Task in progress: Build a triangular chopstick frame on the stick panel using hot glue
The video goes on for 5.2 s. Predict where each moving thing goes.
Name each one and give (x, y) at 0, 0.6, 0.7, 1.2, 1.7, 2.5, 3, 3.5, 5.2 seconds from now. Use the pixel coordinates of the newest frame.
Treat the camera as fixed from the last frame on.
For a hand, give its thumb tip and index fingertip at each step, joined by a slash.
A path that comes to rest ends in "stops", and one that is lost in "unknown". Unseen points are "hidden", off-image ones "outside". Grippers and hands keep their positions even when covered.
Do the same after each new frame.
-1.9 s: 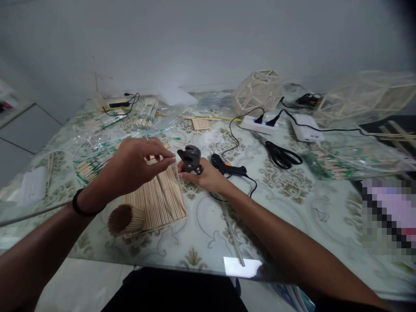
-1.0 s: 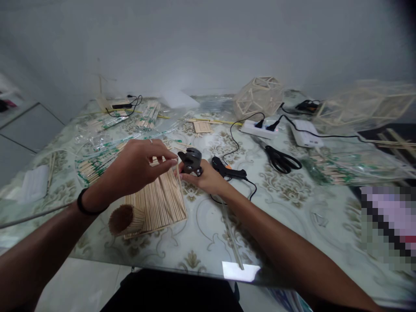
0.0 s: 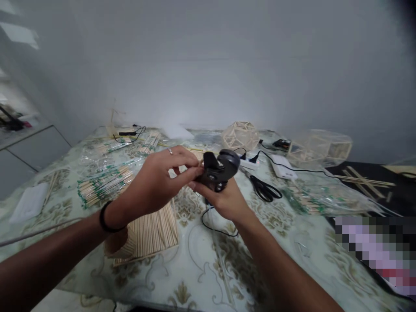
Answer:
black cutting pliers: (216, 171) (219, 188) (218, 188) (214, 187) (228, 161) (201, 172) (187, 188) (181, 191) (176, 190)
single wooden chopstick: (198, 169) (209, 189) (208, 189) (206, 188) (180, 201) (184, 188) (175, 201) (174, 204) (172, 205)
left hand: (200, 169)/(198, 176) (200, 189)/(206, 200) (197, 190)/(206, 200) (191, 188)/(196, 204) (203, 172)/(201, 189) (183, 168)/(186, 169) (166, 188)/(168, 189) (165, 186)/(174, 190) (165, 187)/(169, 193)
right hand: (187, 181)/(193, 183) (211, 172)/(209, 170) (209, 171)/(209, 172) (208, 171)/(209, 175) (214, 166)/(224, 182) (184, 182)/(187, 182) (179, 202)/(181, 200) (173, 203)/(177, 200) (170, 202)/(173, 201)

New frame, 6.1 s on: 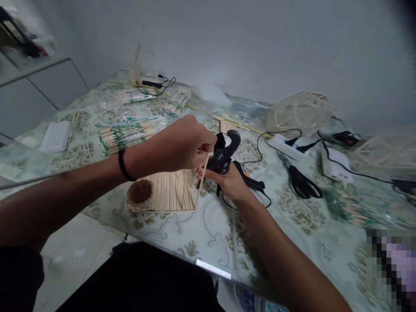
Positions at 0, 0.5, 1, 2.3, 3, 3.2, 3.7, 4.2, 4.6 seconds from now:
black cutting pliers: (222, 158) (240, 164) (313, 224) (313, 235) stops
single wooden chopstick: (202, 172) (203, 174) (206, 168) (205, 167) (194, 160) (205, 168) stops
left hand: (197, 149)/(200, 157) (199, 150)/(199, 157) (206, 149)/(208, 155) (209, 154)/(209, 159) (210, 154)/(208, 157) (210, 154)/(207, 157) (210, 155)/(213, 156) (209, 154)/(213, 155) (207, 152)/(211, 156)
right hand: (197, 173)/(199, 168) (225, 163)/(219, 172) (299, 224)/(321, 222) (192, 183)/(190, 185) unknown

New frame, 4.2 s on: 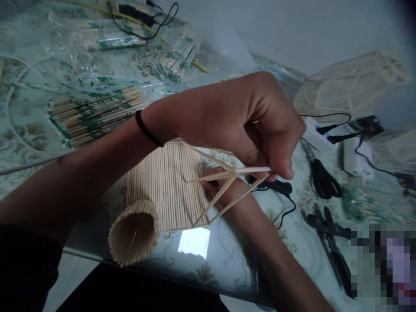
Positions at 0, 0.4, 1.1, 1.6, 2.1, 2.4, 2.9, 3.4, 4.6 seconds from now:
single wooden chopstick: (234, 176) (235, 176) (235, 173) (232, 172) (233, 178) (233, 179) (233, 180) (233, 181) (236, 187)
left hand: (274, 174)/(287, 180) (269, 169)/(286, 184) (293, 178)/(280, 176) (282, 171)/(269, 166) (284, 186)/(268, 179) (296, 191)/(265, 179) (322, 195)/(267, 181) (316, 198)/(271, 188) (287, 193)/(285, 190)
right hand: (204, 179)/(204, 180) (203, 180)/(203, 181) (203, 180)/(200, 180) (205, 179)/(203, 182) (203, 181)/(199, 185) (203, 184)/(201, 187) (203, 183)/(202, 187) (203, 182)/(201, 185) (227, 187)/(220, 188)

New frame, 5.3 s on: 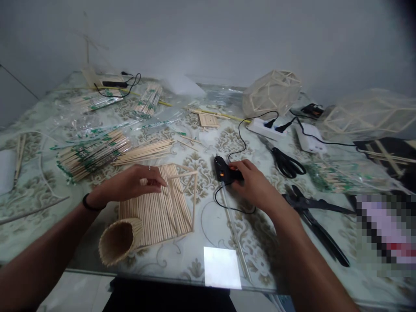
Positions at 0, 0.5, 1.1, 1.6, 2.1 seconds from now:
black hot glue gun: (226, 172) (244, 168) (208, 204) (204, 205) (202, 206)
right hand: (235, 181)/(226, 168) (239, 177)/(242, 172) (202, 208)/(208, 208) (198, 209)/(200, 207) (199, 209)/(205, 209)

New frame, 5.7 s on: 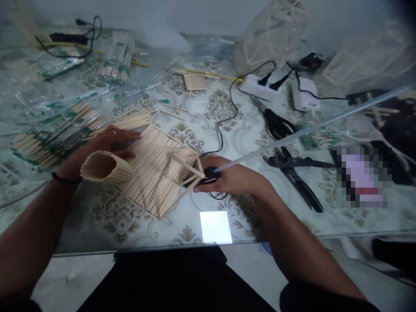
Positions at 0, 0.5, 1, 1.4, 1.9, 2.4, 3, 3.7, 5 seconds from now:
black hot glue gun: (207, 175) (209, 178) (207, 179) (208, 183) (252, 183) (274, 182) (262, 167) (244, 151) (300, 171)
left hand: (135, 152)/(139, 138) (77, 153)/(77, 142) (149, 215)/(136, 193) (159, 215)/(151, 194) (154, 212)/(145, 200) (195, 190)/(190, 181) (195, 175)/(192, 184) (195, 175)/(191, 183) (183, 171)/(208, 183)
right hand: (193, 191)/(195, 185) (195, 191)/(197, 186) (194, 190)/(196, 183) (195, 193)/(205, 187) (223, 197)/(238, 189) (232, 189)/(248, 189) (229, 172)/(246, 173) (240, 155)/(242, 149) (193, 177)/(184, 175)

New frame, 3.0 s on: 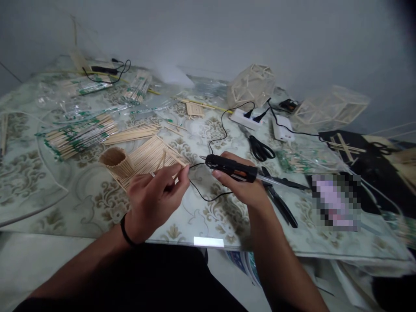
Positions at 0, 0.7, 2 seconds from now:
black hot glue gun: (231, 168) (230, 165) (247, 167)
left hand: (183, 166)/(180, 172) (183, 167)/(179, 172) (174, 160)/(189, 169)
right hand: (209, 171)/(223, 175) (227, 168)/(229, 164) (181, 168)/(176, 167)

